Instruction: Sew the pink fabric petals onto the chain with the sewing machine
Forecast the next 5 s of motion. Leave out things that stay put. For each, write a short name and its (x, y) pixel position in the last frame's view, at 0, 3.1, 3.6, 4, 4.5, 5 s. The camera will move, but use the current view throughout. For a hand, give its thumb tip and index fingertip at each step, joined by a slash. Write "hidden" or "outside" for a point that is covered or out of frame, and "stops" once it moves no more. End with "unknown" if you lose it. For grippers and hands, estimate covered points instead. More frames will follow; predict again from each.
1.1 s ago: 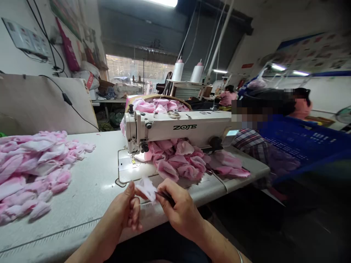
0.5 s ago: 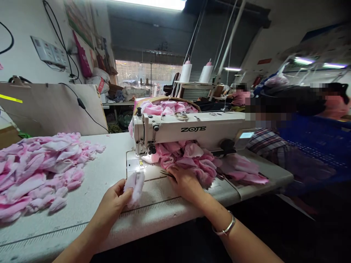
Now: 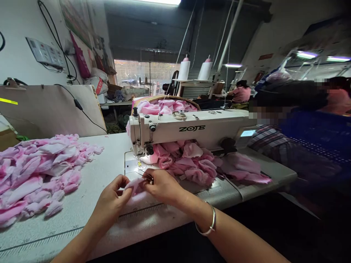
pale pink fabric petal: (137, 190) hidden hidden hidden (128, 169) (134, 162)
metal tweezers: (145, 175) hidden hidden hidden (140, 179) (146, 164)
pink fabric petal with dark edge: hidden hidden hidden (40, 141) (104, 166) (101, 158)
left hand: (134, 186)/(131, 189) (61, 151)/(61, 156) (55, 148)/(57, 149) (32, 135)/(34, 135) (84, 159)/(88, 156) (125, 187)/(137, 182)

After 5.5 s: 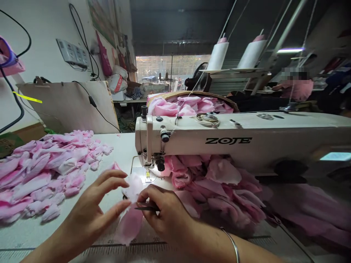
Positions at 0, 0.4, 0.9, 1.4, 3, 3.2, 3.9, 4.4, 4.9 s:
pale pink fabric petal: (133, 186) (133, 186) (134, 187) (131, 184) (139, 172) (139, 172) (139, 172) (140, 173) (143, 173)
metal tweezers: (147, 207) (146, 213) (144, 214) (138, 207) hidden (147, 190) (149, 184) stops
pink and white fabric petal: (129, 224) (122, 226) (116, 184) (112, 157) hidden hidden hidden hidden hidden
left hand: (125, 200)/(126, 190) (123, 207)/(131, 206) (119, 174)/(119, 176) (114, 153)/(112, 154) (141, 188)/(143, 186) (140, 190)/(145, 185) (140, 189)/(144, 185) (139, 190)/(146, 186) (137, 188)/(148, 185)
right hand: (146, 208)/(139, 206) (146, 215)/(138, 211) (155, 203)/(144, 198) (152, 198)/(139, 197) unknown

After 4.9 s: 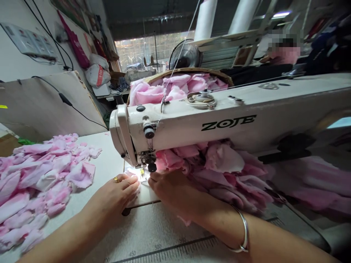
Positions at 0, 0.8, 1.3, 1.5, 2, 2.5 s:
metal tweezers: (145, 183) (149, 176) (150, 174) (150, 173) hidden hidden
left hand: (130, 192)/(143, 186) (139, 187)/(145, 180) (140, 186)/(145, 182) (141, 185)/(145, 181) (141, 185)/(144, 182) (138, 189)/(144, 182)

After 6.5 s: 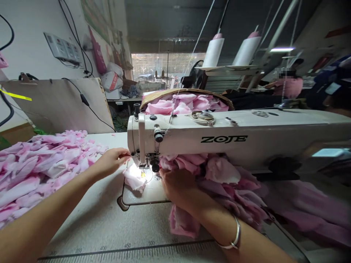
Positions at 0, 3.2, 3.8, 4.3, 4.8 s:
pale pink fabric petal: (134, 180) (134, 177) (134, 172) stops
small pink fabric petal: hidden (102, 186) (137, 189) (134, 185) (130, 185)
left hand: (131, 158)/(132, 162) (104, 187)/(103, 186) (140, 183)/(142, 184) (135, 182)/(134, 179) (134, 181)/(133, 176)
right hand: (169, 181)/(164, 175) (141, 199)/(134, 190) (145, 189)/(145, 190) (143, 188)/(141, 176) (145, 187)/(139, 183)

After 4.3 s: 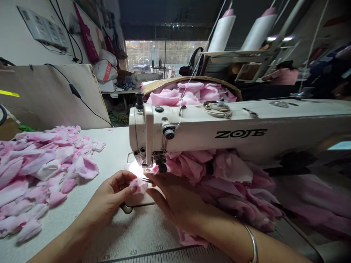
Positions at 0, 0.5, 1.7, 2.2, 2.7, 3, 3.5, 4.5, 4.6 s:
pale pink fabric petal: (135, 171) (135, 171) (135, 171) (143, 183) (139, 172) stops
metal tweezers: (148, 181) (148, 186) (144, 190) (159, 179) (159, 178) (159, 177) (153, 180) hidden hidden
small pink fabric petal: (138, 187) (133, 187) (135, 191) (151, 180) (150, 178) (150, 179) (146, 181) stops
right hand: (148, 191)/(144, 176) (149, 189)/(143, 184) (152, 191)/(144, 189) (163, 179)/(159, 180) unknown

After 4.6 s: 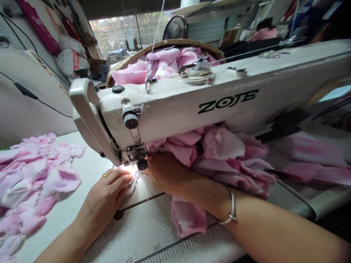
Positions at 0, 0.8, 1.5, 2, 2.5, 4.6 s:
small pink fabric petal: (133, 180) (135, 173) (133, 178) stops
left hand: (128, 182)/(135, 180) (130, 186)/(139, 181) (128, 190)/(139, 178) (127, 180)/(133, 177) (126, 180)/(131, 175) (127, 178)/(128, 176)

